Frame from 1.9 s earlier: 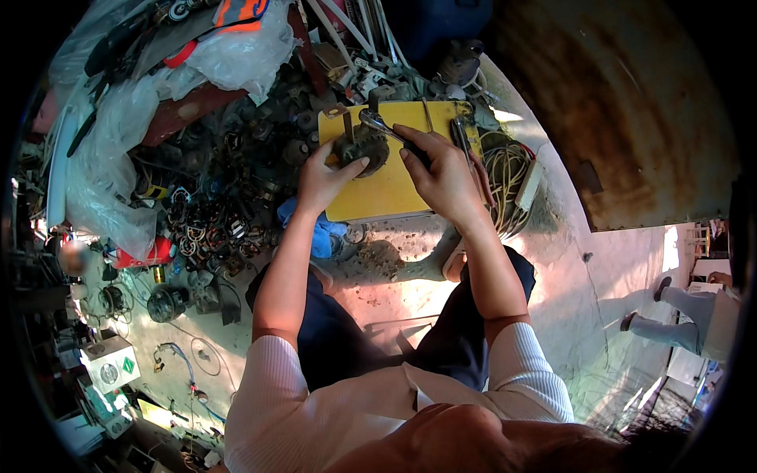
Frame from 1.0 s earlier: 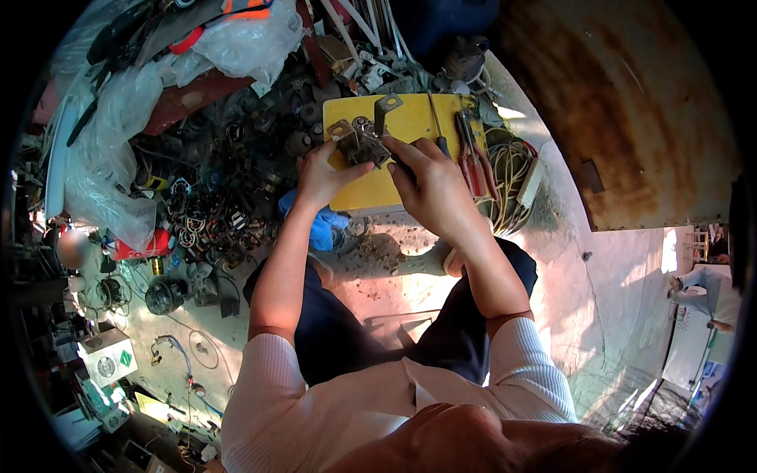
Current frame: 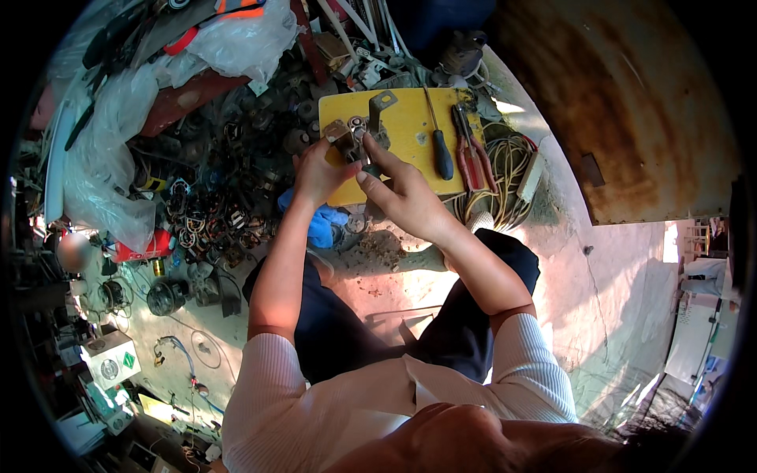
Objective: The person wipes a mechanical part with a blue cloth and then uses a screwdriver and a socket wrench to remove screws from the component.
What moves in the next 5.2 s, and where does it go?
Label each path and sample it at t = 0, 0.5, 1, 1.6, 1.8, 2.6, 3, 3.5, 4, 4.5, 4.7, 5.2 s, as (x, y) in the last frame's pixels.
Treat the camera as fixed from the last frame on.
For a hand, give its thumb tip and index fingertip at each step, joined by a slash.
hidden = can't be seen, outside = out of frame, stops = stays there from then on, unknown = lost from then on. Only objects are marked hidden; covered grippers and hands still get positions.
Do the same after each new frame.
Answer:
small motor with metal mounting brackets: (357, 135) (356, 137) (357, 136) (357, 136) (361, 134) (366, 134) (372, 139) (372, 137) (375, 137) stops
ratchet socket wrench with black handle: (365, 157) (376, 152) (370, 156) (371, 155) (374, 153) (378, 145) (390, 144) (382, 161) (397, 137) (393, 149) (391, 148) (392, 154)
left hand: (361, 165)/(344, 140) (368, 164)/(342, 128) (366, 163)/(344, 128) (365, 163)/(346, 130) (367, 159)/(353, 130) (376, 155)/(364, 122) (381, 163)/(375, 129) (380, 157)/(372, 127) (381, 162)/(375, 126) stops
right hand: (362, 179)/(368, 142) (380, 162)/(373, 138) (367, 168)/(363, 135) (375, 175)/(371, 141) (378, 167)/(374, 129) (383, 164)/(377, 126) (400, 159)/(381, 128) (385, 175)/(378, 135) (423, 157)/(389, 125) (402, 171)/(397, 136) stops

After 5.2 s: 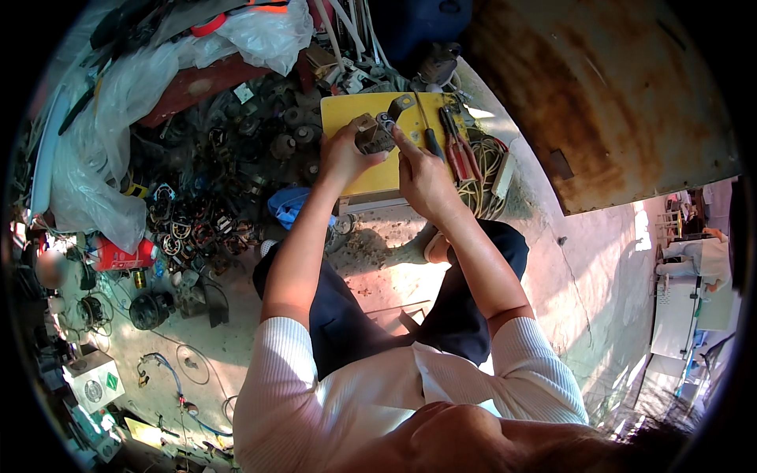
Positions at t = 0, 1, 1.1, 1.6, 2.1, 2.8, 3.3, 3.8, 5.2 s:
small motor with metal mounting brackets: (377, 134) (377, 137) (378, 137) (374, 140) (364, 141) stops
ratchet socket wrench with black handle: (396, 144) (421, 134) (438, 120) (416, 140) hidden hidden hidden hidden hidden
right hand: (403, 158)/(397, 127) (435, 151)/(416, 124) (439, 137)/(435, 113) (424, 128)/(427, 111) (381, 137)/(382, 131) (386, 131)/(388, 129) stops

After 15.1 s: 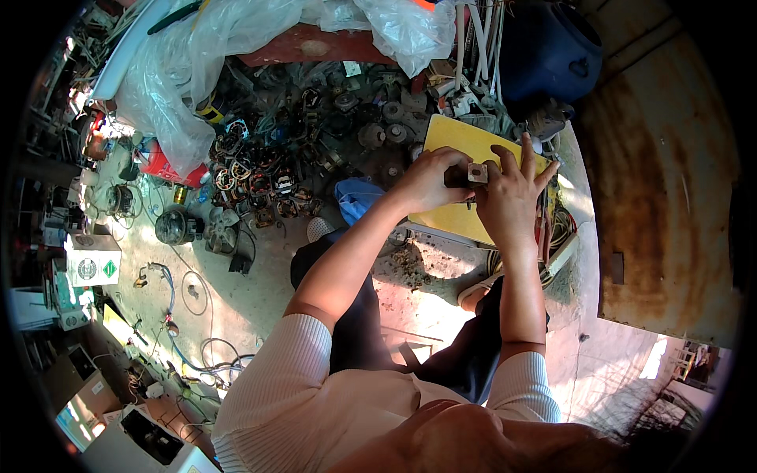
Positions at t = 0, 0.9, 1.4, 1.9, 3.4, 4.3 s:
right hand: (488, 186)/(490, 172) (549, 171)/(554, 167) (500, 199)/(501, 195) (495, 179)/(498, 178) stops

